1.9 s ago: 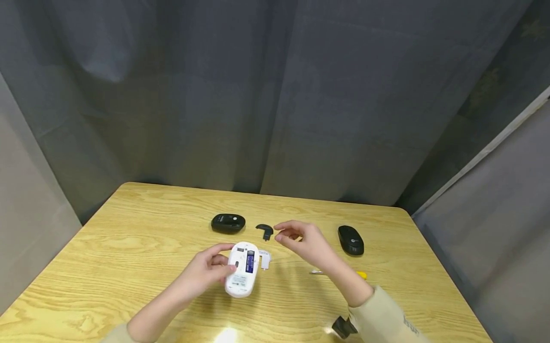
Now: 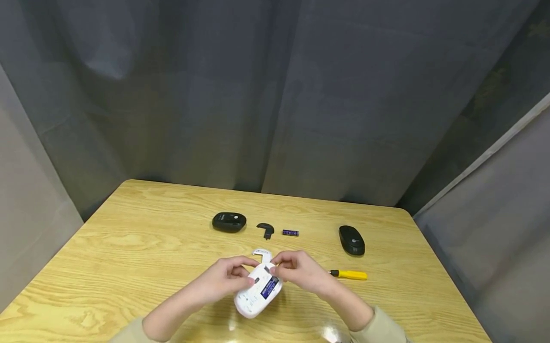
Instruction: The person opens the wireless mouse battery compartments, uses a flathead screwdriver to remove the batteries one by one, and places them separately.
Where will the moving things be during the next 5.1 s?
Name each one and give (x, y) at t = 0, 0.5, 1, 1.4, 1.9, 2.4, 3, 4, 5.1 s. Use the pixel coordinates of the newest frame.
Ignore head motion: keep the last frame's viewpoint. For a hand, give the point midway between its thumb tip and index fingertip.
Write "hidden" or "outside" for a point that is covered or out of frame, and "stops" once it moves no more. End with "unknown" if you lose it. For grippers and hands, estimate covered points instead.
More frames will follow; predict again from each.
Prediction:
white wireless mouse: (259, 290) (266, 275) (268, 270) (267, 267) (263, 266) (254, 266) (239, 266) (238, 268) (242, 270)
blue AA battery: (269, 287) (277, 275) (278, 272) (276, 270) (273, 269) (262, 271) (247, 271) (246, 273) (249, 276)
left hand: (266, 270) (266, 267) (273, 270) (275, 266) (271, 265) (262, 265) (249, 265) (248, 268) (251, 270)
right hand: (278, 267) (289, 258) (291, 255) (291, 256) (292, 254) (311, 248) (330, 257) (344, 270) (345, 270)

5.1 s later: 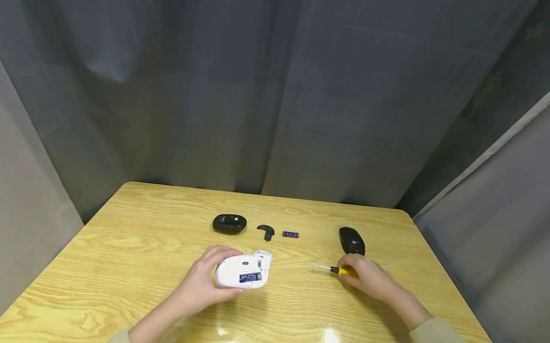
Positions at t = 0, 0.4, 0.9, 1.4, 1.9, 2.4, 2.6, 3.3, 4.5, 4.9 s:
white wireless mouse: (242, 272) (243, 272) (244, 270) (244, 269) (249, 267) (252, 265) (252, 265) (252, 269) (252, 275) (254, 277)
yellow-handled flathead screwdriver: (342, 272) (340, 264) (340, 256) (336, 250) (328, 250) (319, 259) (316, 264) (310, 274) (301, 280) (297, 283)
blue AA battery: (250, 277) (251, 276) (251, 275) (253, 273) (257, 271) (260, 271) (260, 271) (260, 275) (263, 281) (264, 284)
left hand: (252, 271) (253, 271) (253, 270) (255, 268) (258, 265) (261, 264) (262, 265) (262, 267) (264, 274) (266, 276)
right hand: (345, 271) (344, 265) (343, 256) (340, 250) (329, 251) (320, 260) (318, 263) (314, 272) (308, 280) (305, 281)

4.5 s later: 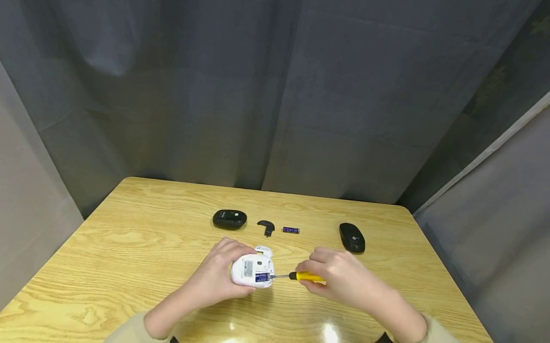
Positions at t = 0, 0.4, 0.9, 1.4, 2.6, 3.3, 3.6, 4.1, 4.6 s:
yellow-handled flathead screwdriver: (302, 276) (297, 279) (304, 275) (311, 269) (308, 269) (305, 269) (306, 268) (310, 265) (318, 262)
blue AA battery: (263, 277) (264, 280) (264, 279) (263, 276) (258, 270) (257, 267) stops
left hand: (264, 270) (266, 272) (266, 272) (265, 269) (260, 261) (260, 259) stops
right hand: (308, 276) (305, 277) (307, 274) (313, 269) (309, 267) (304, 266) (306, 265) (311, 263) (320, 260)

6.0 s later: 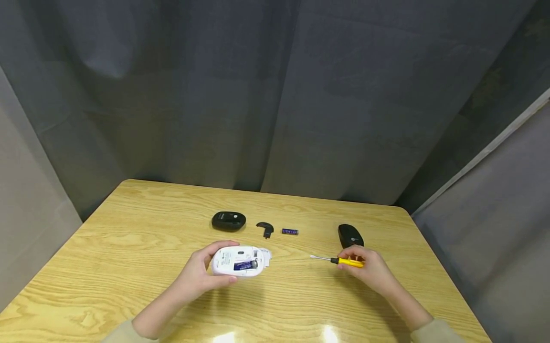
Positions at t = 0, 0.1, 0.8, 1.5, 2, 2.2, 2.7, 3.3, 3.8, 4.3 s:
yellow-handled flathead screwdriver: (343, 261) (343, 261) (345, 267) (348, 269) stops
right hand: (345, 261) (345, 261) (348, 267) (351, 267) (351, 267) (351, 266) (350, 257) (344, 246) (334, 241) unknown

